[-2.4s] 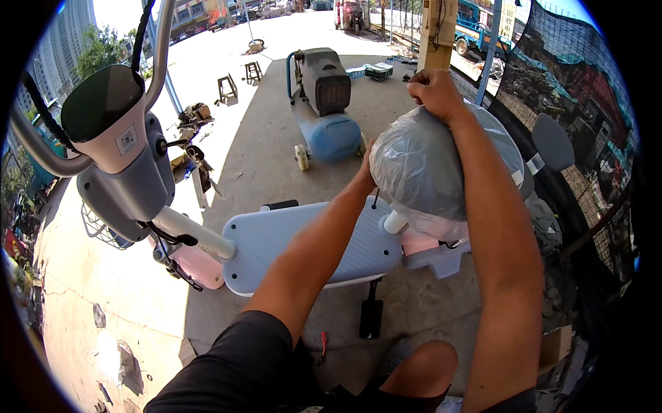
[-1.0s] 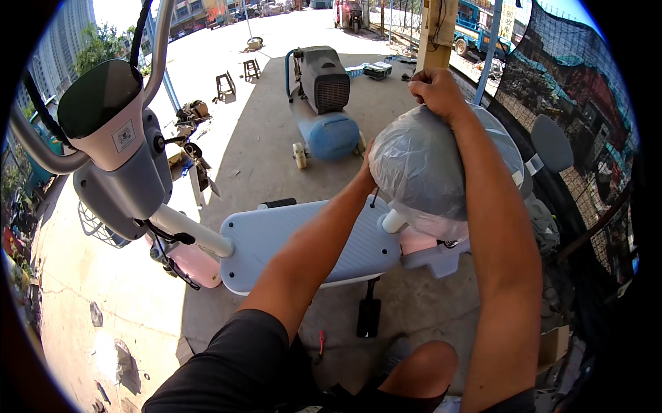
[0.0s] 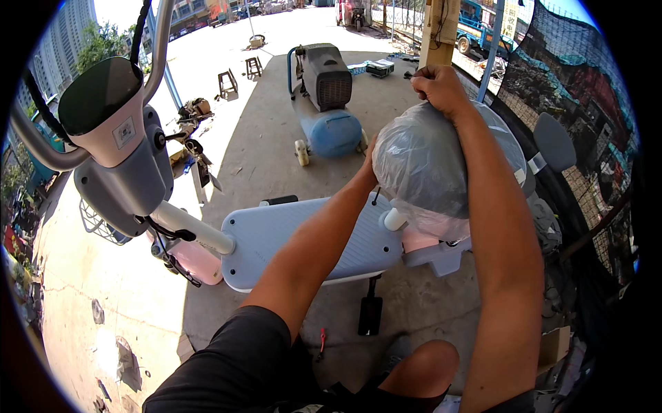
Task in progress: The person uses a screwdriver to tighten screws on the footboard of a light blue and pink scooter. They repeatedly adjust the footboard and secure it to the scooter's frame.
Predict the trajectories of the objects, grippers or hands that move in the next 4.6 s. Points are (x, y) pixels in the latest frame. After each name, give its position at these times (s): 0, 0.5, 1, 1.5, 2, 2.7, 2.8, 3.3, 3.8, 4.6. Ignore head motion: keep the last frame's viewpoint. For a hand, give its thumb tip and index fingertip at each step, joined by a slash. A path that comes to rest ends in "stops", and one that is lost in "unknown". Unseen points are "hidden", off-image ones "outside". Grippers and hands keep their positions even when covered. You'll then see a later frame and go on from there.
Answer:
left hand: (378, 135)/(392, 131) (378, 130)/(398, 127) (387, 133)/(405, 128) (390, 131)/(407, 127) (393, 135)/(406, 126) (391, 133)/(405, 131) (399, 138)/(409, 129) (386, 131)/(402, 129) (396, 130)/(412, 131) (391, 136)/(406, 131)

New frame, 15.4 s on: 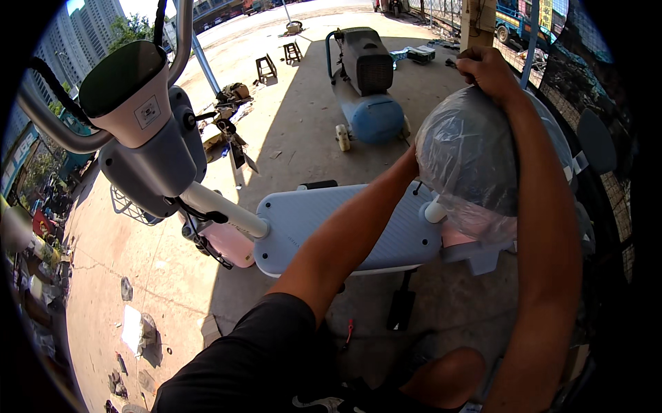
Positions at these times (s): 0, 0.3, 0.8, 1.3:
left hand: (447, 124)/(459, 116) (440, 142)/(444, 127) (448, 126)/(459, 118) (450, 140)/(453, 123)

